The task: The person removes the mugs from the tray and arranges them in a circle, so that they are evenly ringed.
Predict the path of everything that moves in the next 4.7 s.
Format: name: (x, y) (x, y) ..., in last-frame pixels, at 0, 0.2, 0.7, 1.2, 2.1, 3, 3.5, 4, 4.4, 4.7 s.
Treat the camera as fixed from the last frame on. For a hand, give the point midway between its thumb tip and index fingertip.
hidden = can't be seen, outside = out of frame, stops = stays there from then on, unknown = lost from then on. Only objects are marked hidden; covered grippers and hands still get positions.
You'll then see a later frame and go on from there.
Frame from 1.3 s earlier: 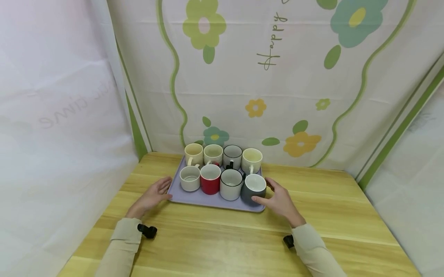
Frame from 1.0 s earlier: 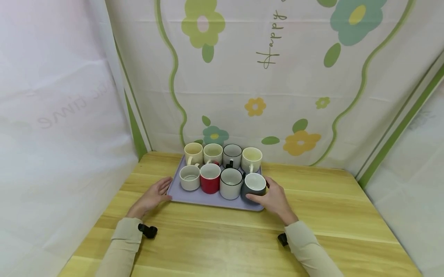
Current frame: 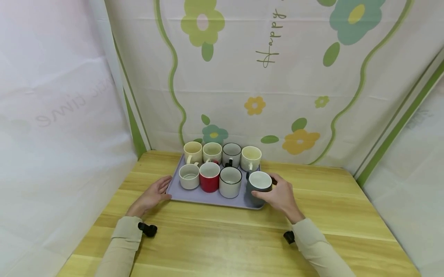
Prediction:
dark gray mug: (259, 188) (266, 186) (293, 174) (303, 170) stops
right hand: (259, 185) (267, 184) (296, 171) (308, 167) (308, 170) (265, 172) (234, 178) (229, 178) (230, 179) (237, 181)

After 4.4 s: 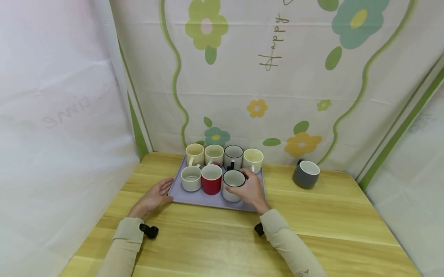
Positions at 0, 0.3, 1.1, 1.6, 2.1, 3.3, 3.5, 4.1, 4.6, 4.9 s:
white mug with black rim and handle: (234, 185) (240, 188) (277, 186) (284, 186) (288, 182) (291, 180) stops
right hand: (232, 181) (239, 183) (278, 180) (286, 181) (294, 179) (293, 172) (279, 172) (230, 177) (213, 177) (210, 175)

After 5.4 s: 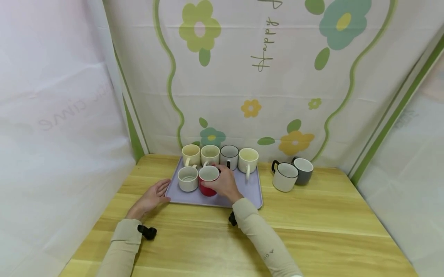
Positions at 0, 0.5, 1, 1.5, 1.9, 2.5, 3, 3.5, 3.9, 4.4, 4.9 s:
red mug: (209, 181) (222, 189) (267, 200) (321, 197) (327, 187) (324, 180) stops
right hand: (207, 176) (219, 185) (267, 195) (323, 193) (330, 182) (329, 176) (328, 175) (319, 165) (283, 164) (226, 172) (194, 179)

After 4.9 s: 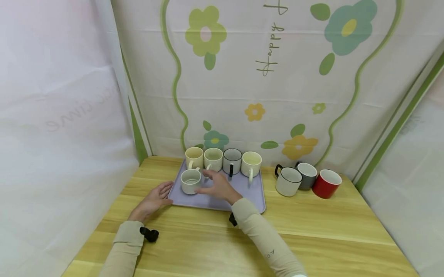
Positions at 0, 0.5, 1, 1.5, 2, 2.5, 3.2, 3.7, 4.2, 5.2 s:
short off-white mug: (191, 182) (191, 181) (192, 184) (207, 192) (268, 204) (333, 209) (343, 203) (342, 202) stops
right hand: (198, 182) (188, 180) (188, 183) (203, 192) (267, 202) (336, 206) (350, 201) (349, 199) (331, 185) (250, 173)

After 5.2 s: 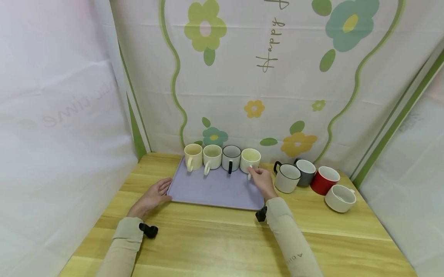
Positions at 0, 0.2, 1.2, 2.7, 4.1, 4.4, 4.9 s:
pale yellow mug with loop handle: (250, 161) (250, 161) (269, 191) (341, 215) stops
right hand: (249, 170) (249, 169) (291, 197) (365, 225) (230, 165) (230, 166) (234, 171)

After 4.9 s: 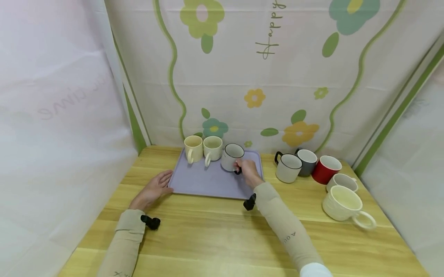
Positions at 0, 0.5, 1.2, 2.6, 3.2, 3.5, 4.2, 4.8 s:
white mug with black rim and handle: (232, 157) (254, 169) (312, 196) (320, 207) stops
cream mug with loop handle: (212, 148) (212, 148) (212, 148) (212, 148) (212, 148) (212, 148) (213, 151) (221, 175)
right hand: (235, 163) (260, 176) (317, 207) (332, 215) (259, 178) (221, 168) (207, 163) (224, 182)

